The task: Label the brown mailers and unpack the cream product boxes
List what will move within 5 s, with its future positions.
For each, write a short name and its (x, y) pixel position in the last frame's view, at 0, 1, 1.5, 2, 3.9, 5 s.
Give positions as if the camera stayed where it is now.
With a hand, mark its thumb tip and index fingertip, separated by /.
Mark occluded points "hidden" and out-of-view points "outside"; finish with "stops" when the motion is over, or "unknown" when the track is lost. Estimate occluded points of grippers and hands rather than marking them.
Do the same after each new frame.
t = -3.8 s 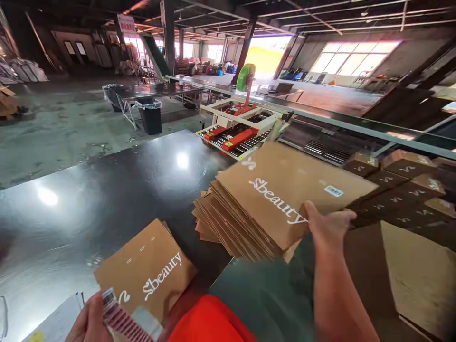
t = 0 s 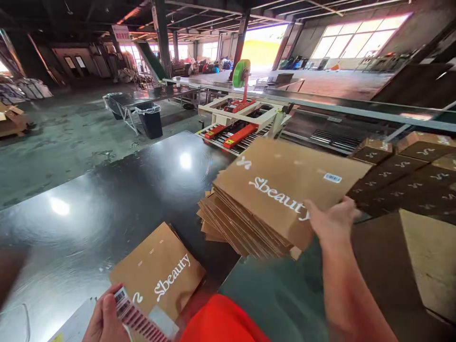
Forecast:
brown Sbeauty mailer: (158, 274) (158, 274) (158, 274) (158, 274) (279, 191) (267, 192)
strip of barcode labels: (139, 318) (158, 308) (158, 319) (157, 327) hidden (155, 308)
white barcode sticker: hidden (151, 288) (165, 240) (168, 241) (320, 185) hidden
left hand: (112, 291)/(118, 288) (147, 288)/(151, 297) unknown

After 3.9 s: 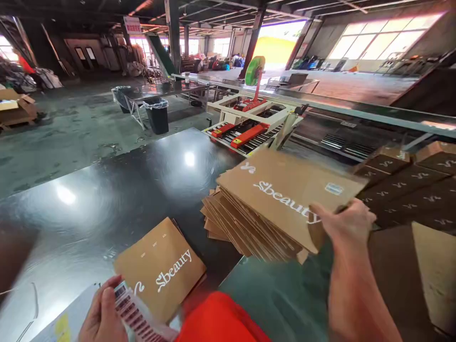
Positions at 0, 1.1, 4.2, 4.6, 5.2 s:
brown Sbeauty mailer: (289, 193) (275, 193) (275, 193) hidden hidden
brown Sbeauty mailer: (161, 268) (161, 268) (163, 251) (282, 194) (267, 190)
strip of barcode labels: hidden (159, 298) hidden (141, 310) (154, 314)
white barcode sticker: hidden (151, 281) (173, 211) (325, 195) hidden
right hand: (309, 195)/(332, 192) (153, 279)/(154, 281) (180, 227)/(182, 212) (318, 197)/(343, 192) (146, 295)/(149, 291)

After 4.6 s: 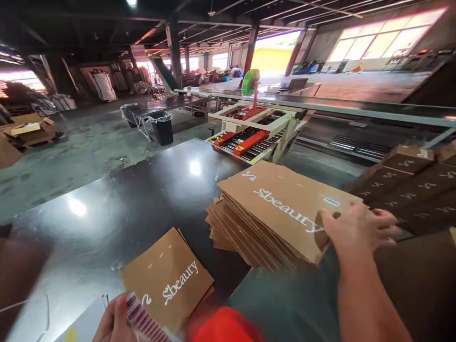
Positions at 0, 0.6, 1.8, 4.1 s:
brown Sbeauty mailer: (289, 201) (273, 197) (273, 197) hidden
strip of barcode labels: (146, 321) (158, 325) (159, 333) (150, 320)
white barcode sticker: hidden (150, 303) (178, 246) hidden
left hand: (125, 295)/(126, 300) (146, 307)/(148, 301) (147, 304)/(153, 318) (128, 290)/(132, 287)
right hand: (324, 204)/(350, 198) (151, 304)/(154, 300) (180, 244)/(179, 246) unknown

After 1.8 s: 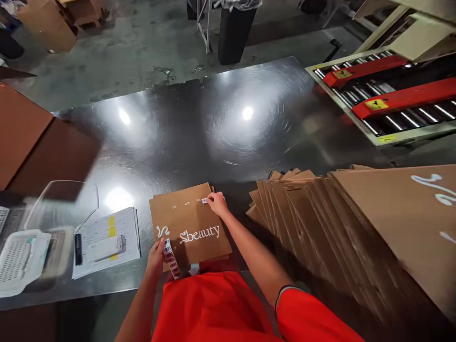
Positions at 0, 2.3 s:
strip of barcode labels: (171, 260) (165, 278)
left hand: (166, 238)/(169, 244) (148, 247)/(154, 237)

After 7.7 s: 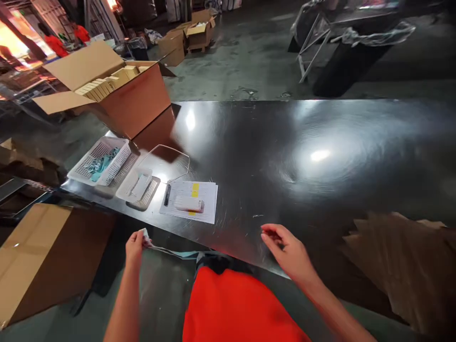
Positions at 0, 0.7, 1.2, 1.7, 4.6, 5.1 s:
stack of brown mailers: (406, 271) (406, 271) (406, 271) (406, 271) outside (402, 249)
left hand: (144, 228)/(142, 233) (157, 221)/(156, 228) (157, 221)/(157, 228) (157, 222)/(157, 228) outside unknown
right hand: (262, 235)/(260, 232) (237, 271)/(237, 271) (236, 281)/(235, 279) (232, 283)/(230, 282) unknown

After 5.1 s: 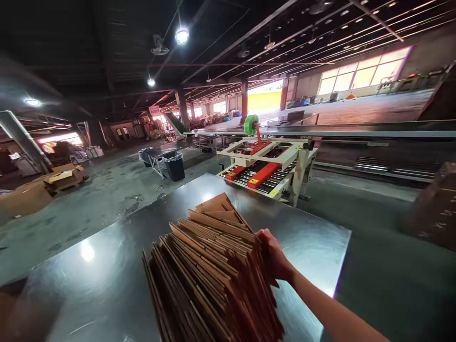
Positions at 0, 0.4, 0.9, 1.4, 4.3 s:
stack of brown mailers: (252, 278) (241, 296) (215, 337) (233, 332) (237, 286)

